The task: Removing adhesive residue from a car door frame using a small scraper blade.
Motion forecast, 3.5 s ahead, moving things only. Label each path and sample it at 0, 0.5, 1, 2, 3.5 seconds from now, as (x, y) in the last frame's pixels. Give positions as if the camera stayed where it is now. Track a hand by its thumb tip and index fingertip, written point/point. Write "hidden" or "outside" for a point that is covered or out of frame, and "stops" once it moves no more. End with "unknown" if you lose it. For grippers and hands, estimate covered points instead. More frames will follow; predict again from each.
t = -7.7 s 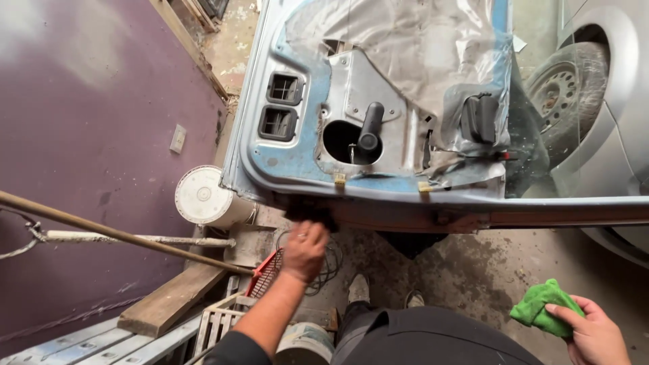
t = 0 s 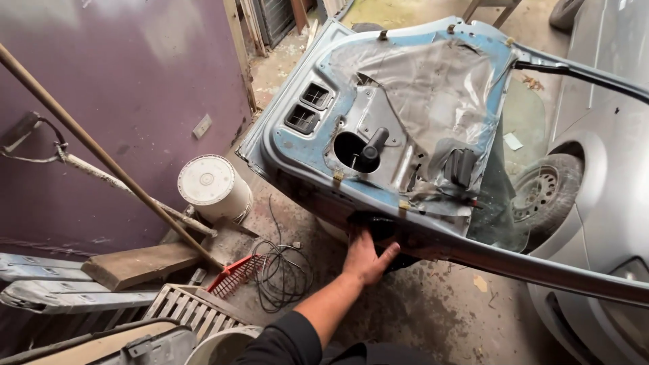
black abrasive pad: (370, 225) (305, 216) (306, 221) (318, 226) (231, 362)
green cloth: hidden hidden outside outside (460, 246)
left hand: (391, 243)/(370, 235) (317, 219)/(314, 226) (314, 251)/(307, 230) (327, 263)/(318, 247) outside/(228, 355)

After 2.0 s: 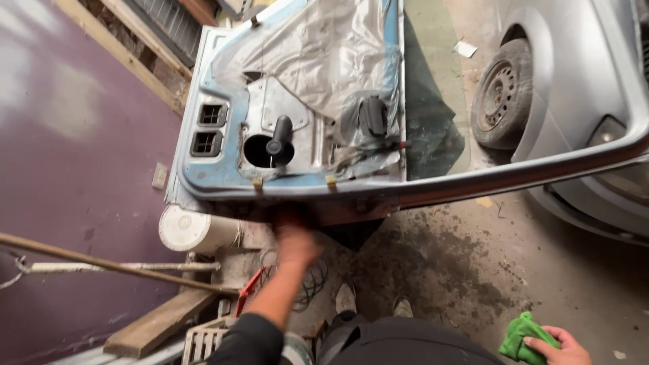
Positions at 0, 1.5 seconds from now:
black abrasive pad: (291, 218) outside
green cloth: (527, 339) (411, 186)
left hand: (313, 248)/(300, 237) outside
right hand: (529, 341)/(538, 332) (412, 208)/(405, 195)

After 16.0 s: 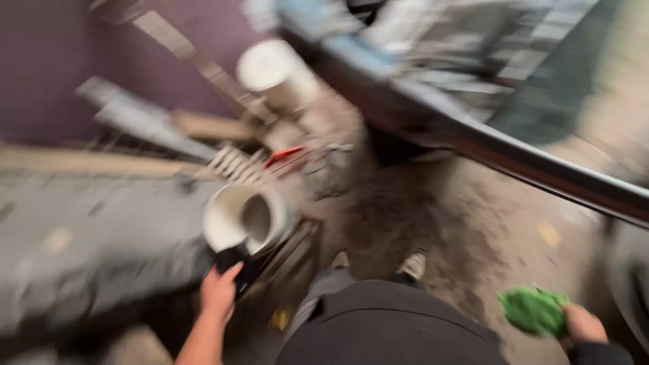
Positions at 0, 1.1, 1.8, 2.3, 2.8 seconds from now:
black abrasive pad: (235, 265) (251, 223) stops
green cloth: (533, 309) (166, 251) (69, 268) (119, 254) (161, 327)
left hand: (232, 265)/(229, 257) (237, 342)/(243, 337) (238, 333)/(239, 320) (245, 349)/(244, 340) outside
right hand: (566, 303)/(557, 314) (301, 235)/(303, 220) (265, 247)/(253, 234) (281, 243)/(280, 229) (410, 244)/(420, 232)

